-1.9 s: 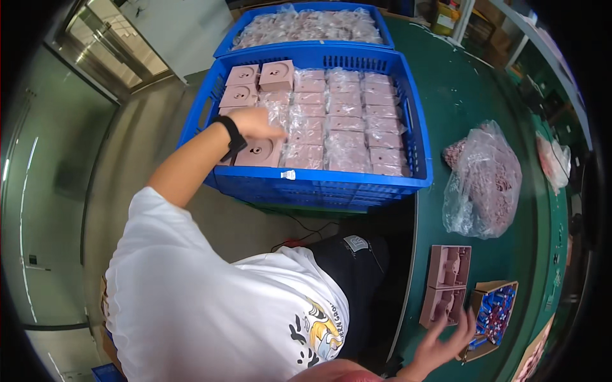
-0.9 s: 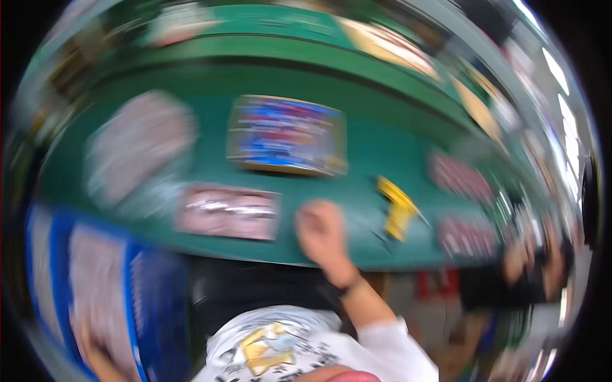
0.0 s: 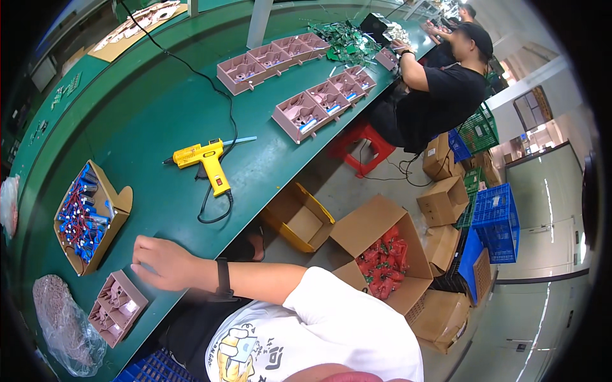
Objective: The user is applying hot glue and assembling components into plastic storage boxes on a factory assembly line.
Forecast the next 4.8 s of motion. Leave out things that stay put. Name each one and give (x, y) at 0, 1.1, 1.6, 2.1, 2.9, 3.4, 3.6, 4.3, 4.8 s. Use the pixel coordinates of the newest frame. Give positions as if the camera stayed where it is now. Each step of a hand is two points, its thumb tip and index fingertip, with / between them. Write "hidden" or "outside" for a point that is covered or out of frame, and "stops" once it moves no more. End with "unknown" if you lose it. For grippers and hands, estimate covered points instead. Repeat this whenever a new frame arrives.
pink plastic box: hidden (151, 324) (164, 255) (142, 271) (134, 278) stops
pink plastic box: hidden (117, 301) (124, 231) (155, 243) (159, 250) stops
clear plastic bag of small pink parts: (67, 325) (67, 325) (67, 325) (67, 325) (67, 325) (65, 310) (64, 311) (68, 312) (66, 298)
left hand: (129, 299)/(114, 282) (164, 340)/(151, 284) (175, 306)/(123, 275) (142, 308)/(113, 298) (128, 303)/(114, 297) (61, 329)/(62, 329) (51, 305)/(51, 302) (61, 299)/(55, 294) (43, 296)/(40, 291)
right hand: (138, 269)/(141, 263) (174, 349)/(138, 299) (196, 276)/(174, 222) (178, 269)/(150, 254) (119, 258)/(120, 255) (226, 215)/(241, 225) (221, 215)/(236, 224) (217, 225)/(231, 234) (222, 222)/(237, 231)

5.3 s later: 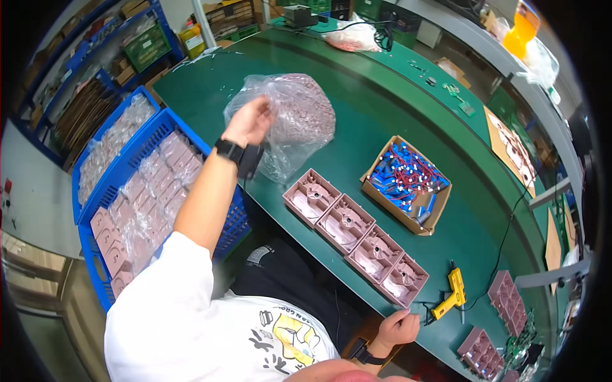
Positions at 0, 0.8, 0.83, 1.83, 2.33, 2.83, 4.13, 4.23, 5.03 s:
handful of small pink plastic parts: (264, 112) (381, 256) (382, 256) hidden hidden hidden hidden (334, 204) (342, 200)
left hand: (267, 99)/(271, 99) (375, 243)/(380, 246) (379, 244)/(383, 249) (391, 287)/(376, 305) (357, 314)/(353, 324) (399, 251)/(392, 251) (369, 219)/(365, 219) (357, 207)/(359, 216) (351, 184)/(365, 188)
right hand: (408, 309)/(400, 321) (381, 273)/(387, 271) (381, 272)/(387, 270) (386, 301)/(392, 299) (425, 284)/(429, 279) (415, 266)/(419, 264) (382, 238)/(388, 233) (382, 236)/(388, 230) (350, 210)/(355, 198)

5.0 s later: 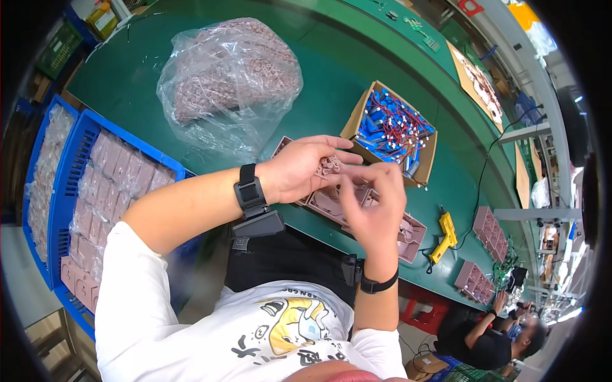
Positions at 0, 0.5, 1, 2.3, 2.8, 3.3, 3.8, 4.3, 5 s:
handful of small pink plastic parts: (328, 167) (348, 174) (343, 174) hidden (293, 124) (293, 132) (298, 132) (303, 136) (300, 128)
left hand: (337, 148)/(351, 148) (342, 153)/(350, 162) (349, 162)/(341, 178) (316, 136)/(321, 131) (295, 126)/(310, 111) (290, 117)/(303, 114) (298, 119)/(304, 120) (300, 126)/(306, 125) (293, 115)/(300, 115)
right hand: (345, 181)/(351, 168) (354, 174)/(355, 173) (351, 178)/(356, 169) (342, 160)/(348, 151) (299, 137)/(302, 125) (305, 139)/(309, 137) (306, 137)/(311, 137) (303, 140)/(309, 140) (308, 132)/(312, 133)

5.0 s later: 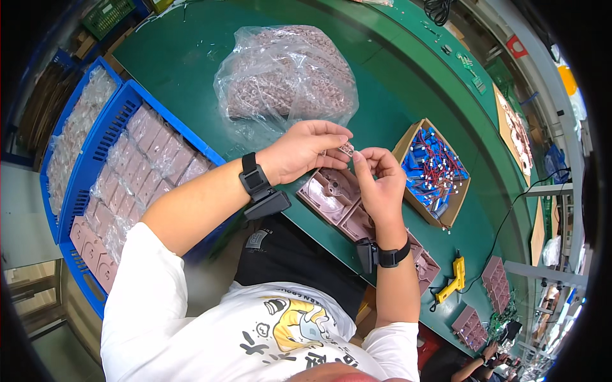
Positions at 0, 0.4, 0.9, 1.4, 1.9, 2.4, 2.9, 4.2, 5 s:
clear plastic bag of small pink parts: (287, 82) (287, 82) (287, 82) (287, 82) (287, 82) (295, 84) (367, 120) stops
handful of small pink plastic parts: (347, 150) (350, 149) (341, 166) (338, 163) hidden hidden hidden hidden hidden
left hand: (344, 137)/(349, 137) (345, 144)/(350, 142) (323, 128)/(336, 136) (333, 162)/(333, 157) (280, 116)/(274, 116) (292, 59)/(292, 37) (397, 229)/(404, 226) (422, 166)/(432, 167) (424, 168)/(431, 168)
right hand: (354, 156)/(357, 157) (360, 153)/(363, 151) (345, 167)/(351, 166) (344, 169)/(351, 166) (342, 167)/(347, 161) (341, 176)/(351, 157) (449, 311)/(436, 319) (445, 299)/(434, 308) (447, 298)/(435, 308)

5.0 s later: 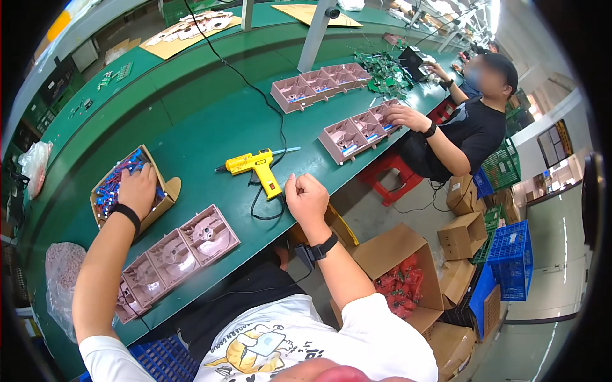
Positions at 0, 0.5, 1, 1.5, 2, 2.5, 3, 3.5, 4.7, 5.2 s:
bunch of blue batteries with red wires: hidden hidden hidden hidden (151, 190) (125, 197) (192, 267) (208, 267) (200, 208) (199, 199)
left hand: (147, 185)/(151, 174) (148, 189)/(152, 182) (148, 198)/(153, 189) (152, 203)/(154, 187) (144, 193)/(146, 184) (112, 200)/(121, 183) (185, 266)/(198, 252) (226, 271)/(221, 261) (205, 231)/(192, 224) (209, 227)/(196, 221)

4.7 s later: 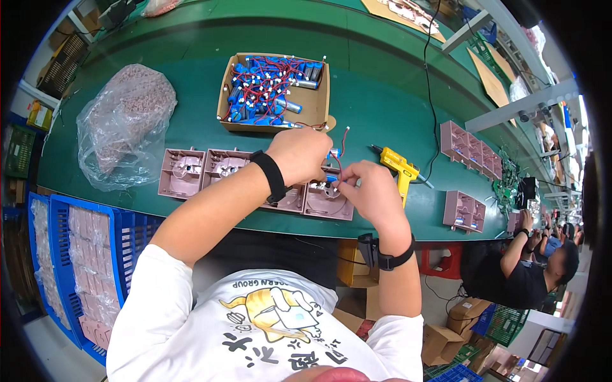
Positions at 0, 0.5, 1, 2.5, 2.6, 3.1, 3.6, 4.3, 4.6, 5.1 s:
bunch of blue batteries with red wires: (333, 157) (338, 149) (305, 154) (281, 146) (282, 145) (241, 164) (241, 162) (236, 163) (248, 161) (247, 161)
left hand: (319, 178)/(313, 162) (325, 178)/(316, 162) (308, 172)/(303, 160) (279, 166)/(282, 153) (282, 167)/(281, 154) (236, 179)/(244, 161) (222, 176)/(235, 145) (222, 160)/(234, 153) (235, 162)/(239, 151) (240, 160)/(234, 153)
right hand: (340, 189)/(345, 178) (347, 183)/(357, 171) (346, 180)/(354, 161) (303, 169)/(310, 164) (303, 172)/(311, 166) (301, 162)/(303, 143) (242, 166)/(252, 156) (247, 171)/(250, 160) (256, 161)/(261, 155) (255, 160)/(261, 153)

